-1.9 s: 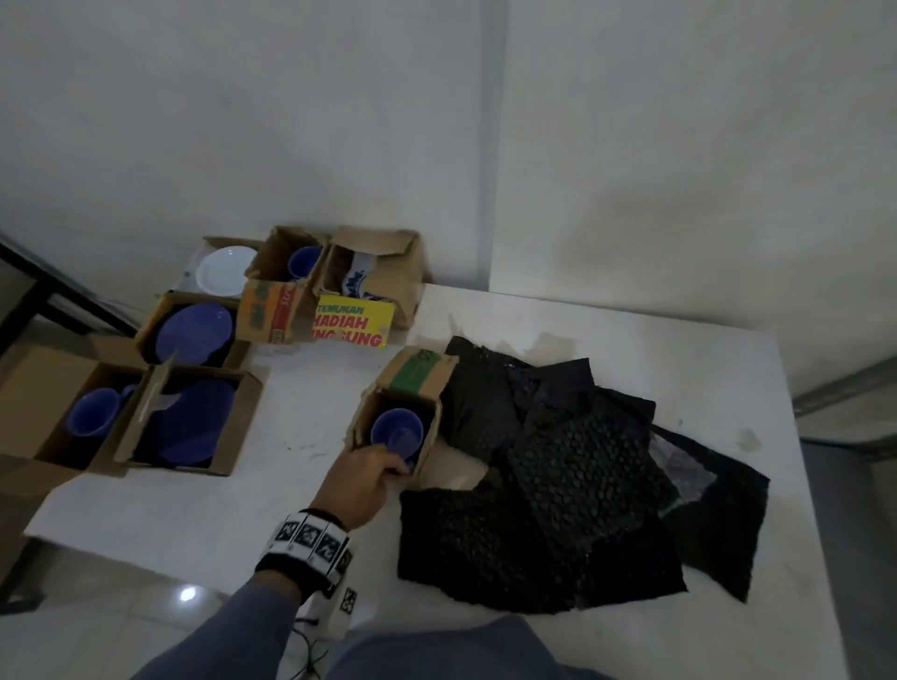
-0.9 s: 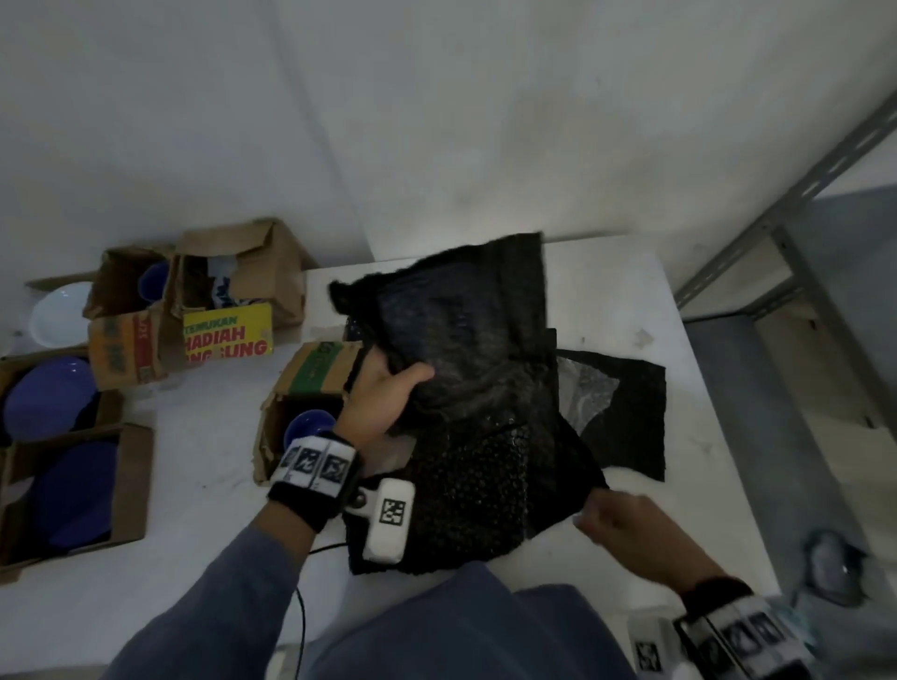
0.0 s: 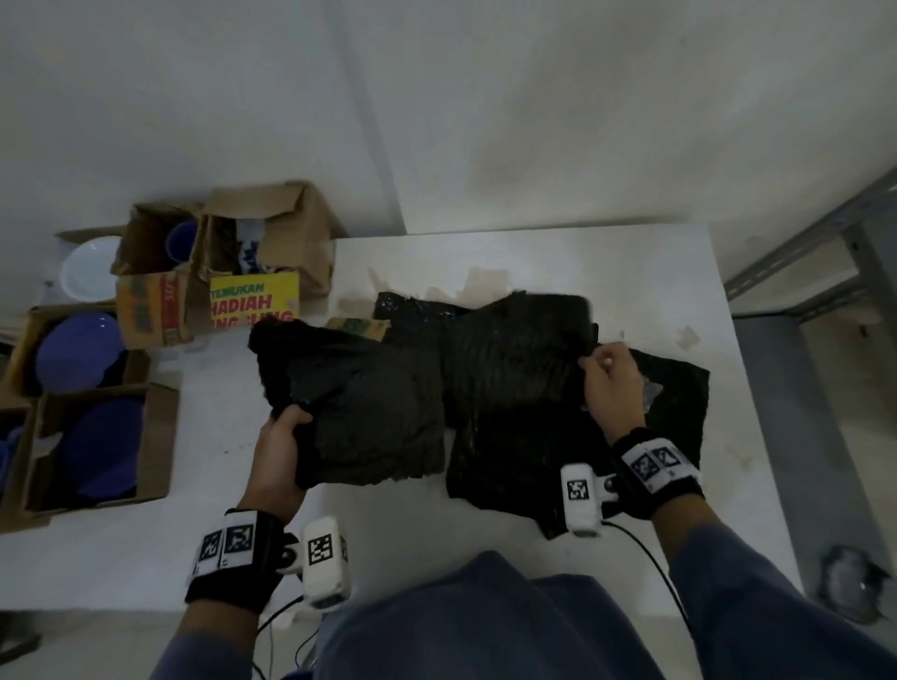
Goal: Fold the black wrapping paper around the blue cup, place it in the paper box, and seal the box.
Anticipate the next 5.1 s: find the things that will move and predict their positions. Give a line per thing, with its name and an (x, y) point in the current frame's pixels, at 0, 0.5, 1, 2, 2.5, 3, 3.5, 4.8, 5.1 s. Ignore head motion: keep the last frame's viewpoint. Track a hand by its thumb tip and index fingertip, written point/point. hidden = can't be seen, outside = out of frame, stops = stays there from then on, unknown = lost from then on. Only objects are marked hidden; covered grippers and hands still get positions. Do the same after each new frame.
black wrapping sheet: (357, 404) (420, 388) (443, 393) (315, 412) (317, 408) (319, 410) (327, 406) stops
black bubble wrap sheet: (519, 353) (523, 282) (526, 297) stops
left hand: (315, 413)/(327, 395) (403, 398)/(399, 378) (373, 399)/(373, 387) (230, 421)/(216, 406) (260, 414)/(268, 397) (290, 441)/(308, 381) (295, 437)/(307, 405) (311, 439)/(317, 390) (315, 439)/(315, 396)
right hand: (583, 360)/(590, 363) (556, 367)/(580, 349) (508, 388)/(530, 366) (402, 395)/(404, 403) (397, 398)/(402, 413) (342, 431)/(350, 398) (355, 442)/(365, 409) (343, 429)/(355, 386) (344, 435)/(359, 393)

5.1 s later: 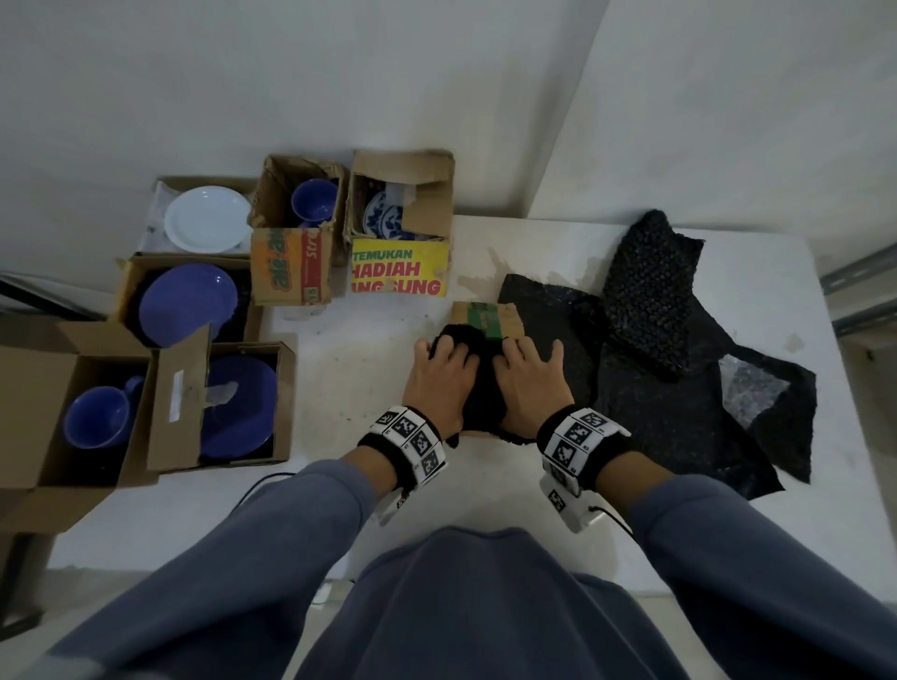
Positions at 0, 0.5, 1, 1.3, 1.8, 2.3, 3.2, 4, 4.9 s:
small cardboard box with green tape: (485, 358) (470, 356) (473, 372) (457, 387) (462, 385) stops
black wrapping sheet: (482, 381) (475, 387) (480, 398) (487, 401) (494, 395) stops
left hand: (465, 410)/(465, 367) (475, 417)/(468, 375) (443, 388)/(440, 353) (454, 426)/(443, 397) (470, 405)/(478, 370) (473, 406)/(476, 367) (480, 422)/(483, 362) stops
right hand: (493, 408)/(505, 368) (497, 396)/(484, 363) (524, 399)/(528, 375) (522, 371)/(530, 342) (497, 419)/(502, 388) (492, 416)/(503, 385) (486, 426)/(494, 373) (497, 418)/(516, 390) (502, 417)/(514, 386)

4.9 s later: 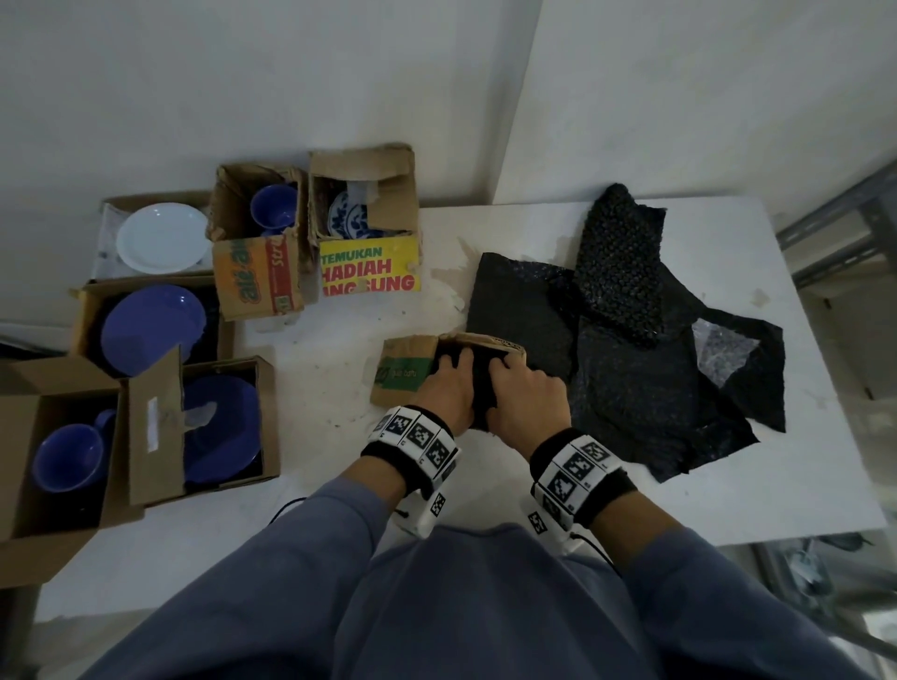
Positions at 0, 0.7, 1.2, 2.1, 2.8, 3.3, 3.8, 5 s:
left hand: (468, 406)/(465, 350) (471, 410)/(474, 347) (472, 400)/(455, 353) (468, 397)/(453, 349) (476, 402)/(455, 357) (475, 407)/(453, 354) (473, 405)/(456, 357) (431, 423)/(459, 426)
right hand: (491, 403)/(499, 371) (483, 399)/(490, 374) (477, 390)/(483, 379) (479, 386)/(491, 383) (488, 402)/(521, 356) (486, 394)/(507, 381) (496, 409)/(514, 416) (511, 379)/(517, 362)

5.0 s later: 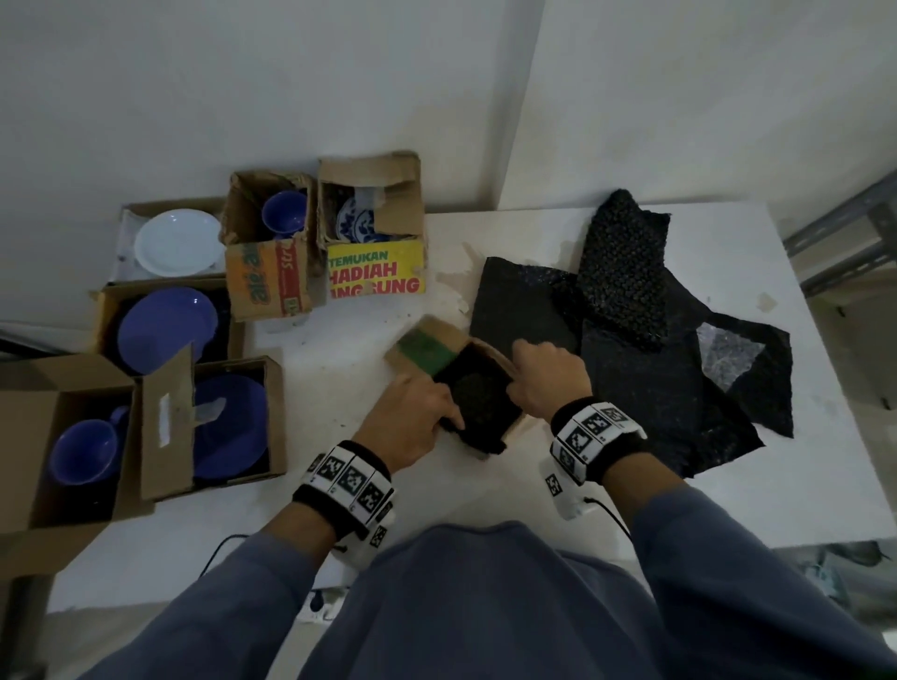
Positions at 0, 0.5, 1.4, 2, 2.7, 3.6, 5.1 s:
small cardboard box with green tape: (467, 386) (471, 406) (464, 406) (460, 408) (460, 405) (459, 406) (461, 415)
black wrapping sheet: (479, 397) (467, 411) (455, 402) (449, 404) (446, 400) (451, 402) (452, 415)
left hand: (434, 422)/(461, 426) (434, 431)/(433, 391) (460, 439)/(435, 398) (440, 444)/(434, 410) (441, 440)/(435, 390) (445, 441)/(435, 389) (417, 406)/(410, 395)
right hand: (513, 380)/(519, 363) (492, 381)/(480, 349) (456, 425)/(470, 419) (447, 427)/(461, 421) (443, 430)/(451, 402) (455, 419)/(467, 428) (452, 443)/(479, 427)

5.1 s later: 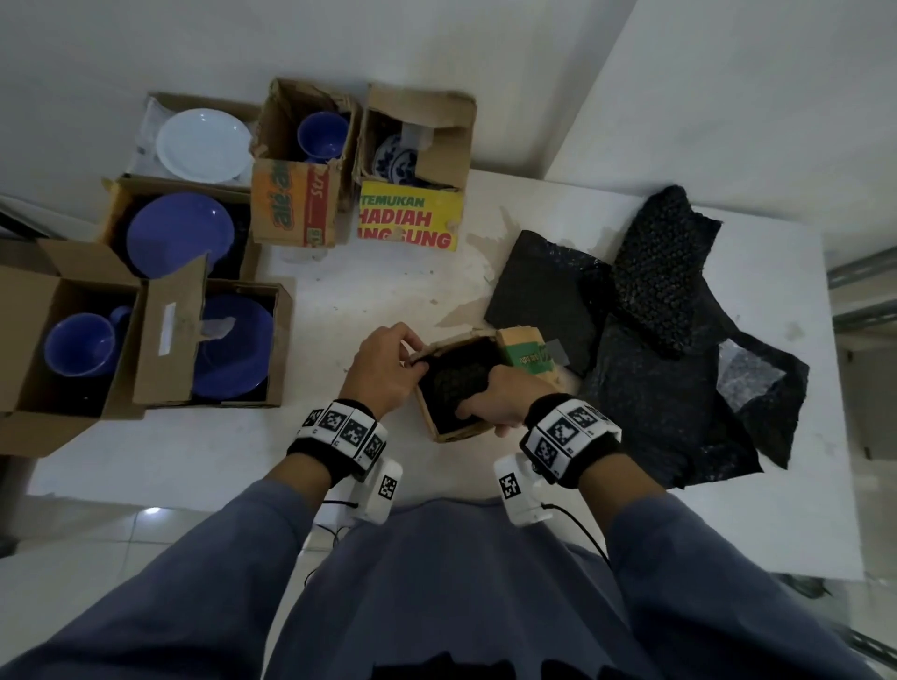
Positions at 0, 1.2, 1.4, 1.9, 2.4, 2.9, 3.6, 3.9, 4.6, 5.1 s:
left hand: (426, 365)/(421, 353) (428, 364)/(415, 350) (425, 360)/(414, 349) (437, 353)/(418, 348) (434, 352)/(418, 342) (430, 361)/(416, 351) (431, 381)/(415, 372) (410, 372)/(412, 373) (421, 417)/(399, 396) (429, 416)/(397, 386)
right hand: (456, 409)/(485, 399) (434, 403)/(456, 370) (430, 394)/(455, 382) (434, 392)/(461, 383) (436, 380)/(466, 389) (433, 381)/(461, 391) (543, 352)/(575, 343) (527, 366)/(530, 356) (449, 423)/(475, 395) (432, 427)/(469, 375)

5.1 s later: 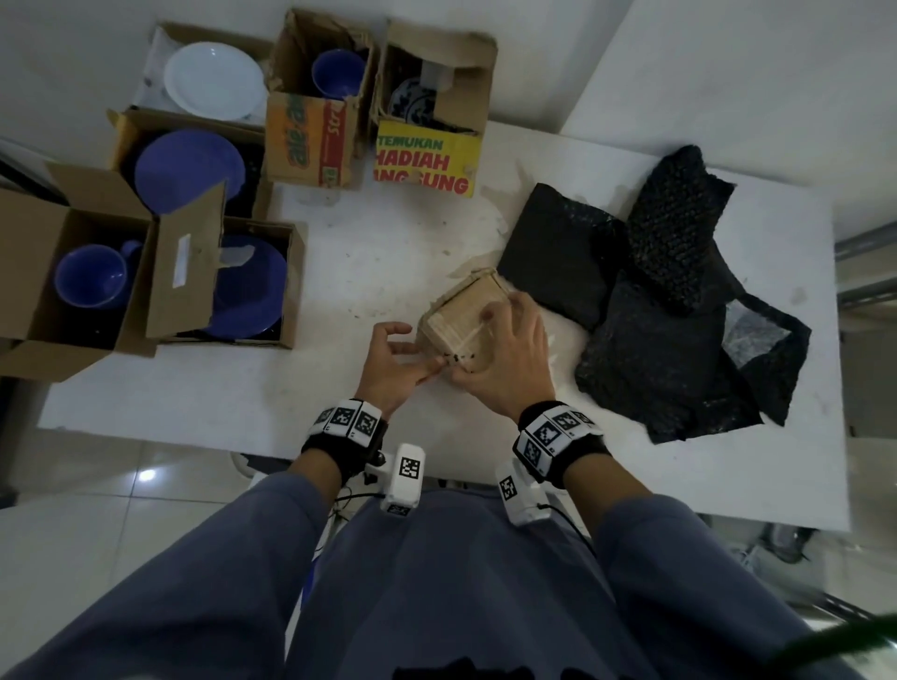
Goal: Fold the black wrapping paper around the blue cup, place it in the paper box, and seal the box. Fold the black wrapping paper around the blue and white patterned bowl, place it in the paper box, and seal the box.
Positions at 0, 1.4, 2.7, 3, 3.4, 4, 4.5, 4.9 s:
small cardboard box with green tape: (468, 322) (518, 240) (539, 114) stops
cardboard box with yellow printed flap: (432, 108) (432, 108) (430, 112) (437, 200) (467, 295) (473, 312) (458, 313) (448, 320)
blue and white patterned bowl: (413, 102) (413, 102) (417, 103) (421, 186) (447, 280) (459, 300) (450, 301) (441, 305)
left hand: (443, 359)/(411, 331) (423, 321)/(415, 285) (406, 302)/(407, 272) (392, 263)/(401, 256) (408, 270)/(430, 231) (437, 280)/(436, 217) (400, 278)/(397, 215) (400, 292)/(394, 242)
right hand: (447, 367)/(485, 320) (495, 289)/(527, 233) (451, 175)/(442, 136) (458, 253)/(449, 234) (497, 327)/(514, 335) (479, 328)/(504, 277) (534, 290)/(557, 255) (500, 298)/(500, 308)

